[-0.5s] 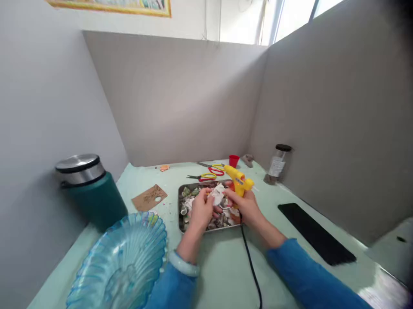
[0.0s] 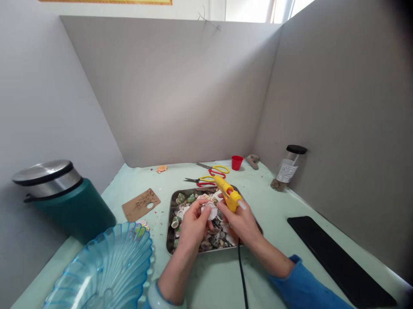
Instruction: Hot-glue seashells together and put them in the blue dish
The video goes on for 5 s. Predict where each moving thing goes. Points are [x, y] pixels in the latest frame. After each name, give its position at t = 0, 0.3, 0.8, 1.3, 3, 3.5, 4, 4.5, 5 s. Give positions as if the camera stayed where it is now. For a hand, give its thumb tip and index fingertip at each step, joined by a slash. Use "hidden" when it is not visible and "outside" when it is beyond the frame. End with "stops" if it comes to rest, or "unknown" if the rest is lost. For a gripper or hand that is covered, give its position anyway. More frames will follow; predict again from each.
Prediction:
yellow hot glue gun: [235, 193] [233, 194] [234, 196] [235, 196] [226, 213] [225, 214] [225, 212] [230, 205] [230, 204]
white scallop seashell piece: [210, 210] [211, 212] [214, 215] [215, 213] [195, 204] stops
left hand: [213, 203]/[211, 202] [216, 207]/[213, 205] [216, 205]/[216, 213] [218, 204]/[217, 213] [200, 197]/[197, 205] [200, 197]/[197, 204] [200, 198]/[197, 203] [197, 196]/[193, 200] [197, 197]/[195, 199]

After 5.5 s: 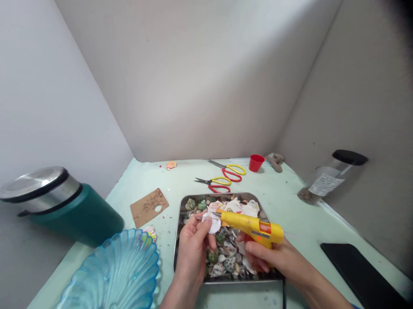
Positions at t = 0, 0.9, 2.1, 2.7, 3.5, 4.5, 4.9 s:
yellow hot glue gun: [252, 227] [243, 235] [244, 234] [244, 235] [259, 231] [257, 221] [263, 219]
white scallop seashell piece: [212, 222] [210, 223] [212, 223] [211, 223] [235, 237] stops
left hand: [212, 216]/[209, 216] [214, 215]/[209, 218] [214, 216]/[207, 219] [213, 215]/[206, 218] [240, 229]/[228, 233] [238, 230]/[231, 232] [239, 231]/[236, 239]
right hand: [244, 242]/[237, 241] [236, 248]/[246, 257] [237, 246]/[242, 251] [237, 247]/[243, 253] [242, 235]/[240, 229] [245, 232]/[245, 231] [248, 230]/[248, 227]

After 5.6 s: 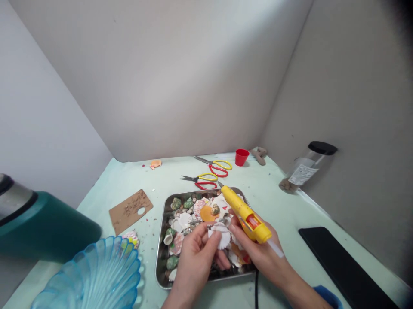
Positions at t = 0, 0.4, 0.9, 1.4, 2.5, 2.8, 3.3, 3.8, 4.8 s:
yellow hot glue gun: [245, 215] [244, 217] [243, 218] [242, 219] [242, 222] [243, 218] [243, 228] [235, 229] [231, 232]
white scallop seashell piece: [220, 236] [220, 236] [220, 236] [219, 239] [219, 239] [219, 236] [203, 222] [200, 222] [197, 222]
left hand: [223, 228]/[223, 230] [222, 227]/[220, 237] [222, 228]/[221, 238] [223, 229]/[224, 236] [224, 230]/[223, 243] [223, 228]/[221, 235] [205, 217]/[207, 224] [201, 215]/[203, 225] [200, 216]/[203, 223]
right hand: [232, 227]/[231, 222] [231, 228]/[232, 226] [231, 229]/[231, 225] [230, 231]/[230, 227] [231, 232]/[228, 223] [231, 228]/[232, 228] [230, 240]/[224, 232] [226, 243]/[230, 245] [224, 245]/[231, 248]

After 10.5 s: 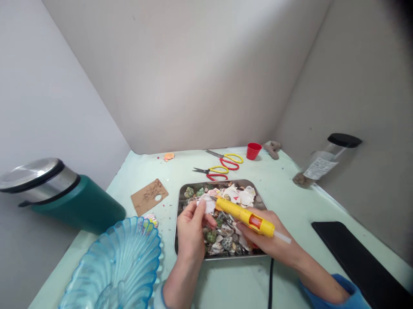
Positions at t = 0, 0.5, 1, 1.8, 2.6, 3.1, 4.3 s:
left hand: [207, 200]/[208, 205] [207, 199]/[208, 204] [208, 199]/[207, 205] [215, 202]/[215, 208] [213, 205]/[214, 207] [214, 206]/[216, 211] [207, 199]/[209, 201]

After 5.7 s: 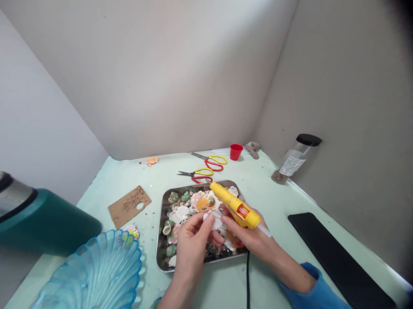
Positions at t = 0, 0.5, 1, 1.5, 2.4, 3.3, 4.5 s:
white scallop seashell piece: [214, 220] [215, 222] [217, 221] [217, 222] [216, 221] [218, 225] [218, 228]
left hand: [216, 215]/[217, 218] [217, 215]/[219, 222] [219, 216]/[218, 223] [219, 216]/[219, 224] [217, 215]/[218, 226] [216, 215]/[214, 233] [219, 219]/[217, 220]

